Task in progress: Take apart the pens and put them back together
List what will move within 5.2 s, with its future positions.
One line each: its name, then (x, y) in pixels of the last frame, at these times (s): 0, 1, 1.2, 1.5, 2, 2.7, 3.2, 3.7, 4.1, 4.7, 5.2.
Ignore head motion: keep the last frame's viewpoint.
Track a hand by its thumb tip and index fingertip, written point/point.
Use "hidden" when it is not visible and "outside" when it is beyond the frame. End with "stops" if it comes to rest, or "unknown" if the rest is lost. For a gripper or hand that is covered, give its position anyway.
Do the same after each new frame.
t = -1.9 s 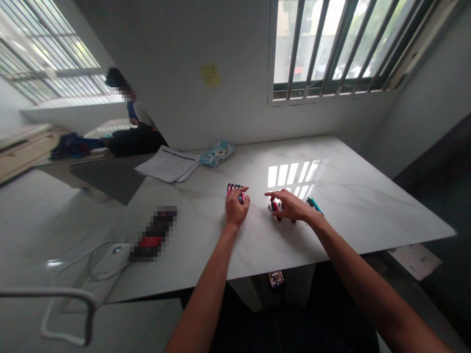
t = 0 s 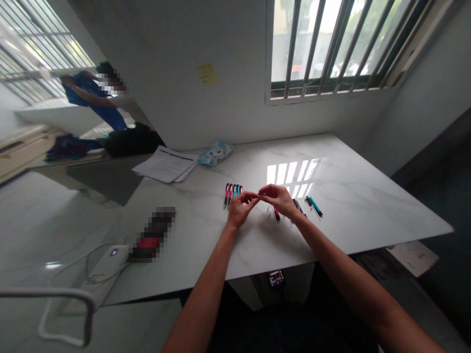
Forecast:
red pen barrel: (277, 213) (277, 213) (277, 213) (277, 213) (277, 213) (277, 213) (268, 202) (258, 202) (257, 201) (261, 208) (261, 209)
black pen grip section: (252, 199) (253, 200) (253, 200) (253, 200) (255, 201) (250, 189) (255, 193) (252, 192) (250, 191) (261, 199) (262, 201)
left hand: (260, 199)/(258, 197) (261, 200)/(259, 198) (262, 201)/(260, 198) (262, 202)/(261, 199) (263, 202)/(261, 200) (255, 195)/(255, 193) (261, 199)/(261, 197) (258, 197)/(258, 197) (257, 196)/(257, 195) (266, 204)/(265, 202) (267, 206)/(267, 206)
right hand: (259, 198)/(260, 194) (262, 198)/(263, 200) (261, 198)/(263, 201) (262, 198)/(263, 201) (262, 198)/(265, 202) (279, 219)/(266, 193) (271, 213)/(261, 189) (267, 215)/(263, 201) (270, 213)/(269, 213) (270, 194)/(270, 194) (268, 199)/(265, 198)

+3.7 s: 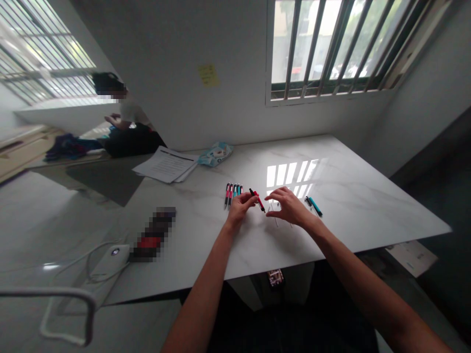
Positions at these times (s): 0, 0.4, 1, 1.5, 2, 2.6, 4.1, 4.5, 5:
black pen grip section: (252, 192) (250, 192) (261, 199) (262, 201) (262, 200) (256, 195) (252, 194) (255, 197) (256, 197)
thin ink refill: (276, 223) (276, 223) (276, 223) (276, 223) (276, 223) (274, 217) (265, 186) (272, 185) (263, 188)
left hand: (258, 197)/(258, 197) (257, 196)/(257, 195) (266, 204)/(265, 202) (267, 206)/(267, 206) (267, 206)/(266, 206) (261, 201)/(260, 198) (258, 198)/(257, 195) (260, 201)/(259, 197) (261, 202)/(259, 198)
right hand: (267, 215)/(263, 201) (270, 213)/(269, 214) (270, 194)/(270, 194) (268, 199)/(265, 198) (268, 200)/(265, 200) (276, 214)/(272, 219) (272, 187)/(265, 192) (270, 184)/(268, 184) (260, 192)/(260, 190)

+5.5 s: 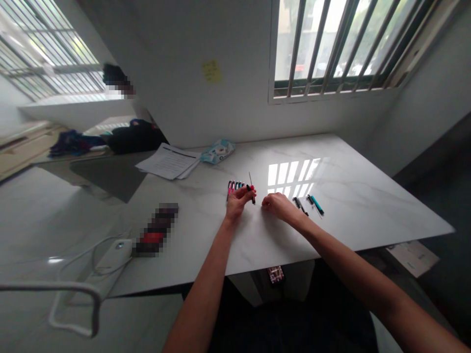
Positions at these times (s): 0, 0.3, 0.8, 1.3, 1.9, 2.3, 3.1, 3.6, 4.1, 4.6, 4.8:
red pen barrel: (253, 194) (256, 199) (264, 208) (264, 208) (265, 208) (263, 210) (249, 190) (246, 191) (251, 193) stops
black pen grip section: (248, 188) (252, 190) (263, 199) (264, 200) (264, 200) (264, 200) (278, 173) (274, 180) (267, 186) (263, 191) (263, 192)
thin ink refill: (250, 179) (257, 181) (270, 193) (271, 192) (270, 194) (270, 196) (257, 183) (260, 185) (260, 189) hidden hidden
small pen spring: (263, 206) (265, 197) (278, 181) (276, 182) (272, 188) hidden hidden hidden hidden hidden hidden
left hand: (254, 193)/(252, 188) (259, 195)/(258, 192) (268, 206)/(267, 205) (268, 207)/(267, 205) (269, 207)/(268, 205) (269, 206)/(269, 205) (253, 192)/(252, 189) (250, 192)/(251, 188) (254, 194)/(256, 191) (257, 195)/(259, 193) (258, 196)/(259, 193)
right hand: (266, 206)/(263, 208) (272, 198)/(264, 197) (279, 181)/(278, 178) (277, 182)/(276, 177) (273, 190)/(270, 185) (267, 202)/(266, 199) (280, 176)/(276, 175) (275, 183)/(275, 178) (271, 188)/(270, 184) (268, 192)/(266, 189) (268, 190)/(266, 190)

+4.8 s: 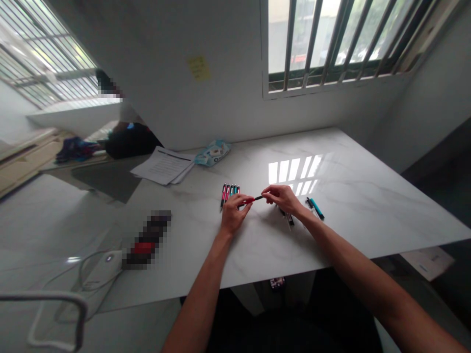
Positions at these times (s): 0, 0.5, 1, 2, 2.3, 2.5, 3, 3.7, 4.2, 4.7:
red pen barrel: (248, 201) (248, 201) (249, 202) (248, 204) (249, 204) (248, 205) (246, 212) (242, 196) stops
black pen grip section: (258, 198) (259, 198) (260, 199) (260, 201) (261, 201) (258, 203) (259, 210) (244, 204) (239, 206) hidden
left hand: (252, 202)/(254, 199) (253, 202)/(255, 200) (255, 203)/(256, 200) (256, 205)/(257, 201) (257, 205)/(257, 203) (253, 202)/(253, 201) (239, 196)/(243, 193) (226, 200)/(220, 190) (227, 200)/(221, 190) (235, 198)/(235, 188)
right hand: (262, 196)/(262, 195) (264, 197)/(265, 198) (262, 198)/(265, 200) (261, 201)/(264, 201) (262, 196)/(267, 205) (257, 201)/(263, 206) (258, 211)/(256, 211) (246, 207)/(246, 202) (240, 210)/(240, 204) (289, 213)/(273, 195)

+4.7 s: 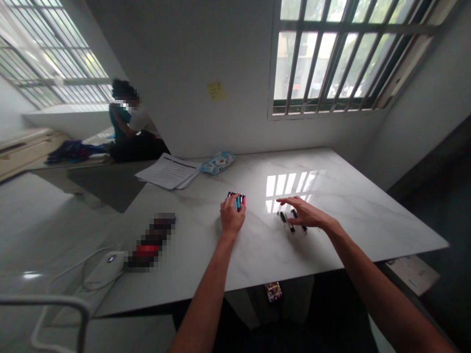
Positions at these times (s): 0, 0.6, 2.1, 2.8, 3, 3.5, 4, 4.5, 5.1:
black pen grip section: (283, 217) (283, 216) (257, 211) (258, 211) (258, 212) (259, 212) (259, 213) (259, 214) (254, 203)
left hand: (241, 204)/(241, 194) (244, 206)/(248, 198) (264, 212)/(263, 211) (264, 212)/(263, 211) (264, 213)/(264, 212) (266, 214)/(265, 212) (267, 215)/(266, 213) (267, 214)/(266, 213) (260, 205)/(260, 206)
right hand: (291, 219)/(276, 202) (288, 222)/(277, 207) (266, 210)/(266, 208) (266, 211)/(265, 209) (266, 209)/(266, 211) (268, 210)/(267, 215) (268, 210)/(268, 214) (267, 212)/(267, 216) (270, 212)/(266, 209)

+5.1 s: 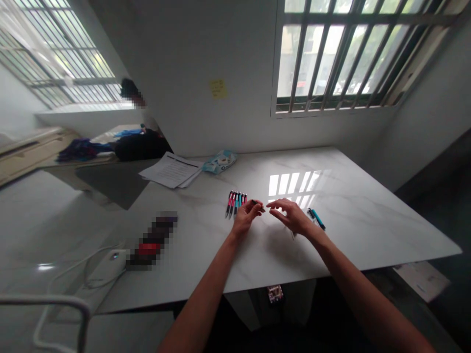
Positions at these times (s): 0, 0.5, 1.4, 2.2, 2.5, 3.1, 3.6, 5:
black pen grip section: (256, 203) (260, 204) (262, 206) (267, 210) (267, 211) (269, 213) (268, 213) (263, 208)
clear and black pen barrel: hidden (292, 224) (270, 218) (269, 224) (268, 224) (271, 225) (271, 224) (266, 217)
thin ink refill: hidden hidden hidden hidden (293, 236) (293, 236) (293, 236) (289, 198)
left hand: (261, 205)/(262, 206) (266, 209)/(266, 209) (268, 210)/(269, 210) (273, 216)/(271, 218) (273, 217)/(272, 217) (275, 220)/(274, 221) (274, 219)/(273, 218) (269, 213)/(268, 210)
right hand: (272, 212)/(268, 210) (299, 233)/(285, 211) (286, 225)/(284, 223) (271, 212)/(268, 211) (277, 208)/(273, 209) (272, 212)/(274, 212) (275, 213)/(274, 213) (293, 202)/(287, 205)

